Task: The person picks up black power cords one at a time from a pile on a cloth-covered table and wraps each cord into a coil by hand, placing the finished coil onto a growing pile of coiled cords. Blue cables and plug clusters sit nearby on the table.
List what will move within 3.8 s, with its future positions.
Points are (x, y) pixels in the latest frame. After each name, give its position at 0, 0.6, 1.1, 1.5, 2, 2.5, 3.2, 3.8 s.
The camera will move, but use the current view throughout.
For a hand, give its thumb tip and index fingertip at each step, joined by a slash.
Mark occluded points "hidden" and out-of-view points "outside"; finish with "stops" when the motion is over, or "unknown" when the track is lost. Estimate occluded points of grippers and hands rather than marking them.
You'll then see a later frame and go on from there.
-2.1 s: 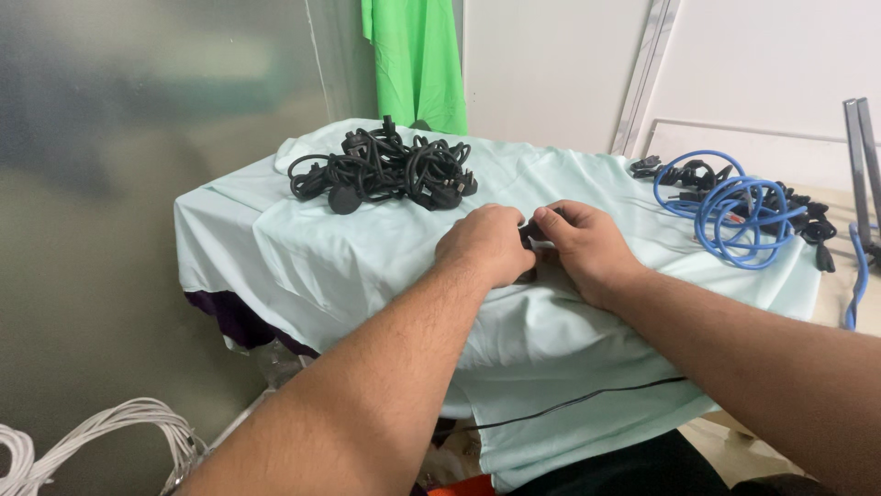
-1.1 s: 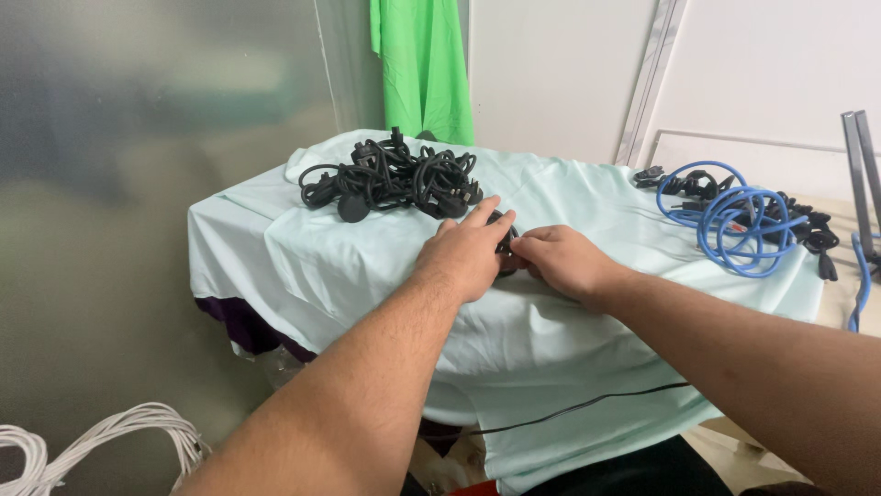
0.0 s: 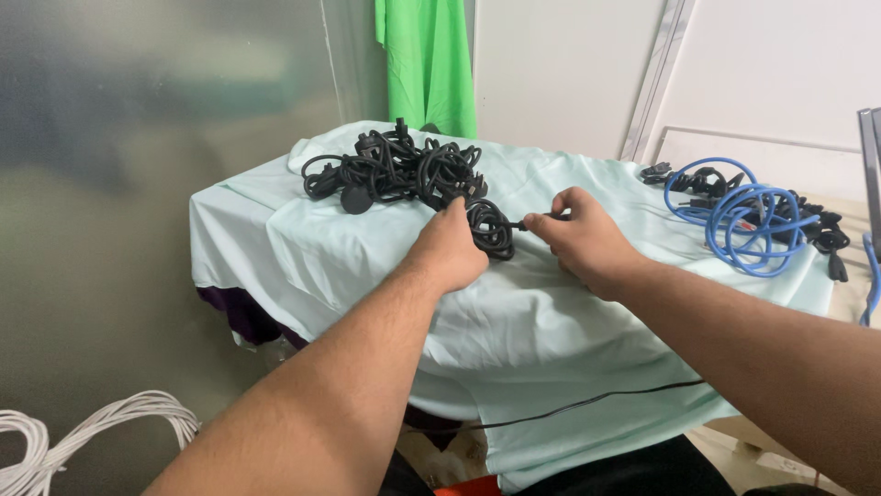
coiled black power cord: (486, 229) (423, 199) (396, 195) (404, 201) stops
blue network cable: (746, 219) (746, 219) (746, 219) (746, 219) (746, 219) (784, 190) (661, 181) (632, 172)
left hand: (476, 250)/(463, 204) (408, 215)/(395, 186) (390, 216)/(380, 202) (455, 194)/(448, 175) (599, 191)/(587, 177) (668, 194)/(657, 184) (688, 251)/(706, 233) (690, 217)/(651, 182)
right hand: (532, 220)/(552, 219) (476, 218)/(468, 212) (432, 251)/(414, 200) (503, 221)/(494, 200) (669, 170)/(681, 151) (705, 178)/(707, 170) (697, 172)/(680, 163) (735, 199)/(753, 170)

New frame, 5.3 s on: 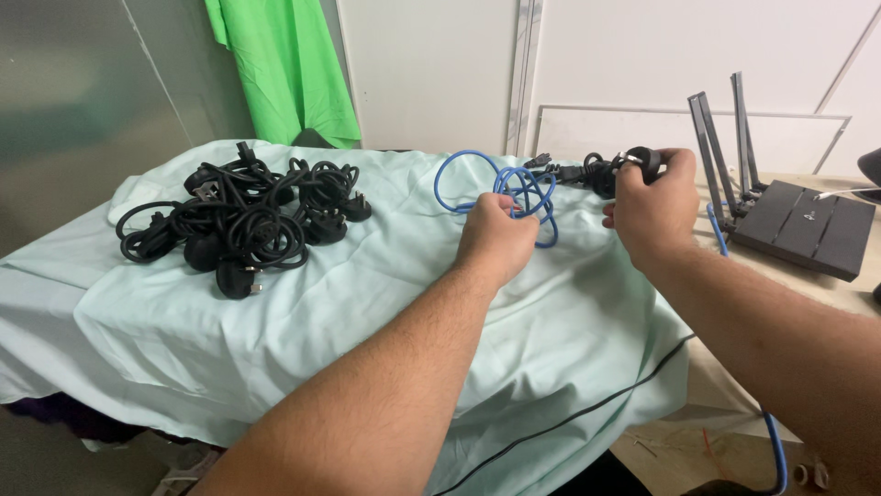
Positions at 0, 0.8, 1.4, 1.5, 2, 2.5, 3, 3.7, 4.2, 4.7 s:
thick black power cord with large plug: (626, 171) (465, 193) (432, 209) (430, 210) (416, 219) (400, 236) (398, 258) (394, 266) (401, 273) (420, 272)
blue network cable: (504, 194) (437, 233) stops
thin twisted black cord: (578, 174) (482, 150) (494, 201) (492, 202) (484, 215) (460, 239) (448, 257) (502, 210) (533, 214) (541, 230)
twisted black cord with plug: hidden (595, 186) (542, 195) (546, 197) (541, 194) (505, 167) (535, 186) (587, 221) stops
left hand: (530, 220)/(506, 204) (444, 173)/(494, 209) (457, 202)/(470, 222) (452, 199)/(466, 222) (447, 208)/(460, 230) (423, 225)/(437, 253) (433, 269)/(428, 287) (417, 251)/(421, 272) (425, 264)/(422, 288) (413, 264)/(432, 268)
right hand: (626, 167)/(649, 163) (509, 214)/(504, 181) (551, 213)/(569, 183) (560, 216)/(587, 183) (556, 217)/(576, 200) (508, 191)/(532, 182) (450, 248)/(438, 229) (505, 200)/(523, 203) (545, 204)/(571, 193) (462, 232)/(448, 214)

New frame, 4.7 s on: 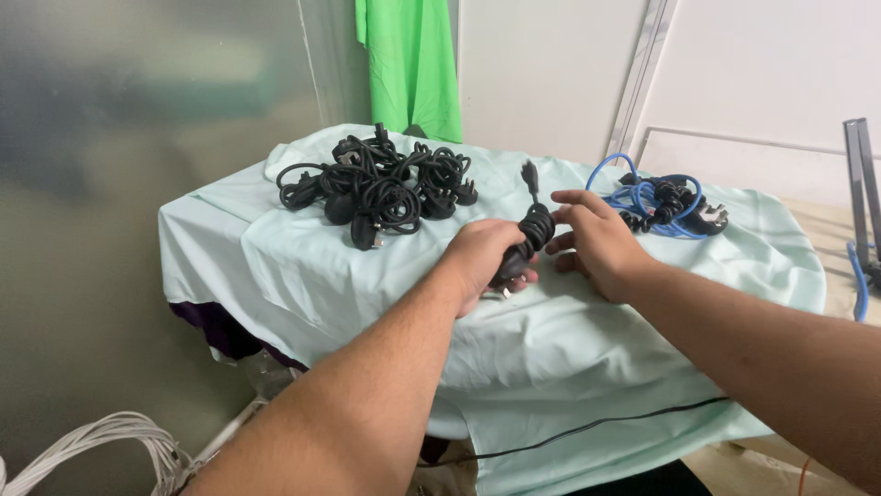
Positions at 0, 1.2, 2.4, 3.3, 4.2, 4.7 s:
thick black power cord with large plug: (530, 237) (518, 227) (502, 237) (487, 230) (488, 229) (496, 229)
left hand: (521, 233)/(533, 242) (516, 220)/(494, 204) (503, 247)/(501, 234) (482, 229)/(480, 224) (479, 240)/(476, 236) (492, 235)/(486, 234)
right hand: (565, 215)/(552, 200) (580, 211)/(592, 218) (560, 256)/(542, 241) (549, 242)/(530, 245) (542, 263)/(529, 246) (546, 252)/(525, 234)

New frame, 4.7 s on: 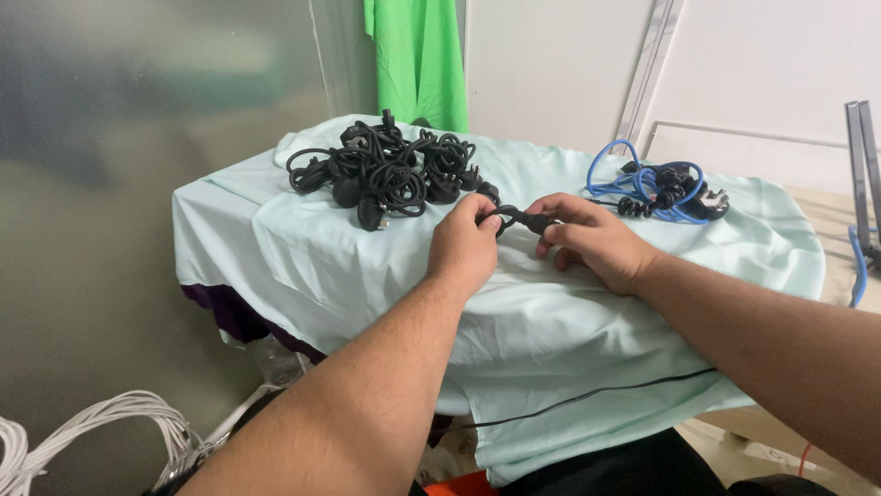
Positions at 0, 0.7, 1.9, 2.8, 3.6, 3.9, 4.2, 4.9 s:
thick black power cord with large plug: (501, 214) (514, 218) (496, 213) (508, 230) (493, 197) (505, 201) (507, 203) (485, 219)
left hand: (497, 219)/(491, 218) (510, 225)/(501, 217) (505, 236)/(470, 203) (517, 261)/(501, 217) (501, 195)/(477, 185) (519, 208)/(496, 216) (519, 205)/(500, 198) (486, 198)/(489, 224)
right hand: (550, 236)/(530, 219) (551, 233)/(541, 222) (547, 235)/(536, 231) (545, 223)/(532, 222) (563, 219)/(552, 208) (561, 208)/(550, 225) (548, 228)/(531, 232) (531, 193)/(547, 218)

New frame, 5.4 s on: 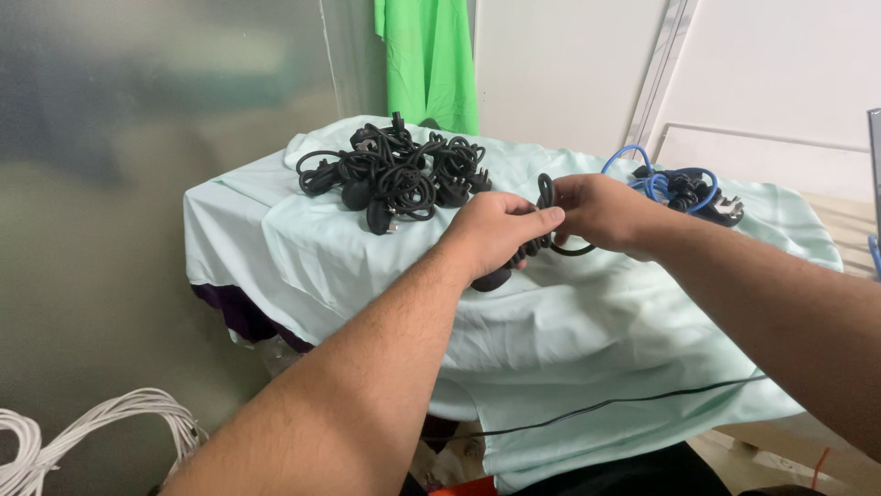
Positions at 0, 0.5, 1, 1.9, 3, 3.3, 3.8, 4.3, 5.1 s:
thick black power cord with large plug: (529, 242) (517, 247) (509, 226) (497, 214) (531, 247) (514, 226) (515, 223) (528, 235) (530, 222)
left hand: (562, 214)/(546, 231) (539, 225)/(523, 254) (525, 181)/(518, 215) (491, 198)/(491, 213) (551, 236)/(546, 261) (509, 209)/(517, 216) (532, 189)/(517, 209) (542, 218)/(533, 243) (543, 206)/(527, 220)
right hand: (545, 221)/(537, 223) (567, 198)/(555, 197) (550, 238)/(536, 247) (554, 195)/(547, 163) (575, 189)/(564, 189) (582, 179)/(573, 178) (540, 199)/(538, 214) (560, 198)/(548, 209) (546, 219)/(546, 239)

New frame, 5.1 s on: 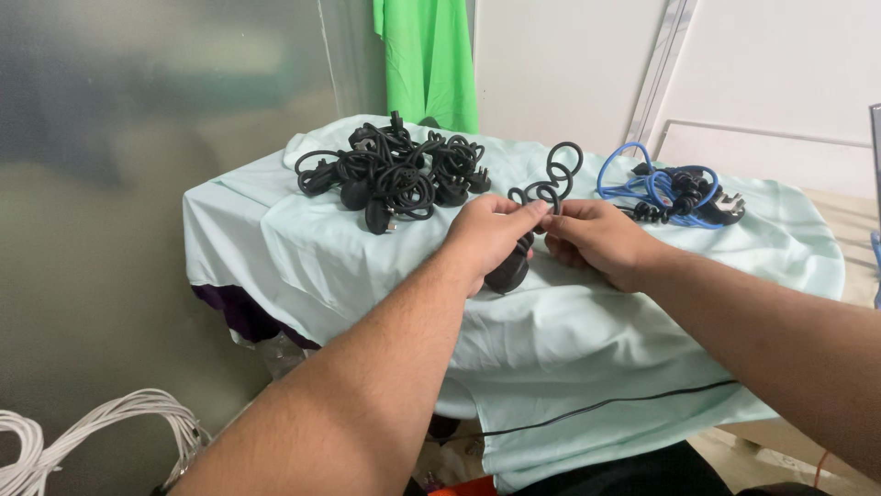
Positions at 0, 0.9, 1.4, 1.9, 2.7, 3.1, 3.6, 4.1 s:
thick black power cord with large plug: (531, 220) (540, 216) (548, 228) (542, 220) (554, 218) (561, 230) (548, 222) (546, 226)
left hand: (544, 205)/(528, 219) (519, 217)/(532, 213) (543, 224)/(545, 235) (536, 230)/(529, 227) (538, 217)/(538, 235) (550, 232)/(551, 248) (546, 223)/(542, 236) (563, 245)/(556, 234)
right hand: (547, 217)/(548, 237) (574, 208)/(568, 218) (600, 200)/(591, 204) (583, 190)/(567, 214) (591, 199)/(581, 197) (603, 196)/(597, 196) (564, 209)/(549, 216) (549, 221)/(531, 235)

